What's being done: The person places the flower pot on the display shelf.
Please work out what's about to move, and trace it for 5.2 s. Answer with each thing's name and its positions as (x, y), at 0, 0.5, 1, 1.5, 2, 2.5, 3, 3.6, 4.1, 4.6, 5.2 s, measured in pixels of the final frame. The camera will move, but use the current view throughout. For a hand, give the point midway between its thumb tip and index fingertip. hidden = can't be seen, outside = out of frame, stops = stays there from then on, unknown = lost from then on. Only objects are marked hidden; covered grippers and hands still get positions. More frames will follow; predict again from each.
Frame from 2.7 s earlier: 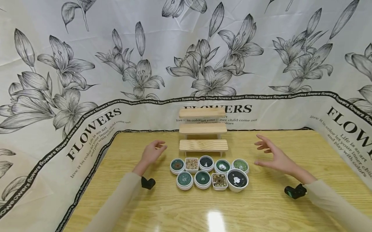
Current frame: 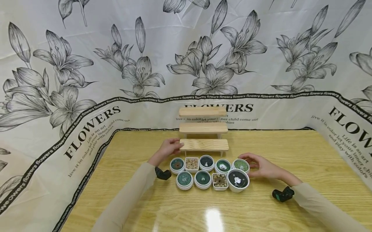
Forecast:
small white pot with light green filling: (241, 166) (241, 166) (242, 165) (243, 160) (243, 153) (240, 148) (234, 143) (225, 135) (216, 126) (206, 120) (198, 112)
right hand: (247, 165) (246, 166) (247, 165) (248, 160) (247, 152) (244, 147) (239, 142) (230, 134) (222, 125) (212, 119) (204, 112)

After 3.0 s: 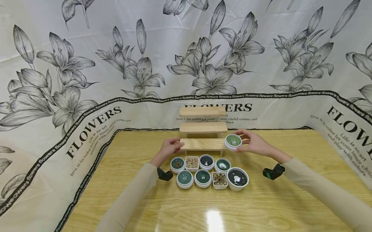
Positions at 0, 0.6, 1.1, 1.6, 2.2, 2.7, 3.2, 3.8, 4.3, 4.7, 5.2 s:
small white pot with light green filling: (233, 142) (224, 134) (216, 125) (206, 119) (198, 112) (192, 107) (190, 107) (189, 107) stops
right hand: (238, 142) (230, 133) (221, 125) (211, 119) (204, 111) (198, 107) (197, 106) stops

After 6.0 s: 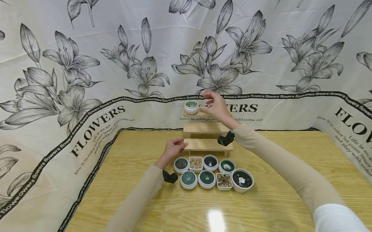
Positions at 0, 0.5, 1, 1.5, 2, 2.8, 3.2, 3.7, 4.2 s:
right hand: (207, 102) (211, 106) (217, 114) (228, 125) (239, 138) (247, 156) (252, 166) (252, 172) (250, 178)

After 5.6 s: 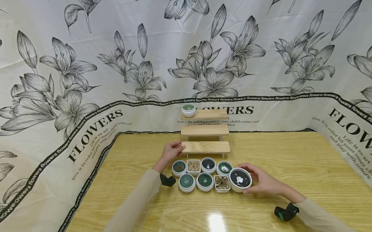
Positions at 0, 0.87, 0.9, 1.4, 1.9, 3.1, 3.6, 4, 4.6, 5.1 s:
large white pot with black filling: (240, 180) (238, 167) (238, 167) (233, 157) (228, 148) (215, 128) (212, 122) (211, 116) (209, 108) (207, 105)
right hand: (245, 178) (243, 165) (243, 165) (238, 156) (233, 146) (220, 127) (218, 120) (217, 114) (215, 106) (214, 103)

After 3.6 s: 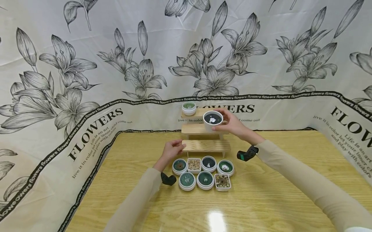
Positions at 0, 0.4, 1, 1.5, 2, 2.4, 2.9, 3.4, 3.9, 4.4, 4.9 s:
large white pot with black filling: (213, 121) (212, 114) (209, 107) (208, 103) (207, 104) stops
right hand: (219, 119) (218, 112) (216, 105) (215, 101) (213, 101) (212, 102) (212, 102) (212, 102) (215, 104) (217, 109) (224, 120)

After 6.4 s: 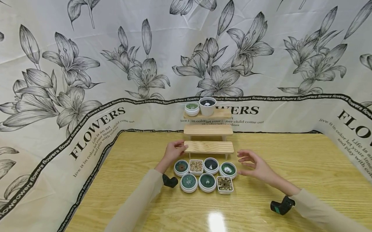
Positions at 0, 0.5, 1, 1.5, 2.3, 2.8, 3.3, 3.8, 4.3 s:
small white pot with dark green filling: (228, 170) (228, 170) (228, 170) (228, 170) (228, 170) (230, 169) (237, 164) (242, 157) (242, 150)
right hand: (243, 161) (240, 166) (237, 167) (235, 169) (233, 169) (236, 169) (242, 164) (247, 157) (246, 150)

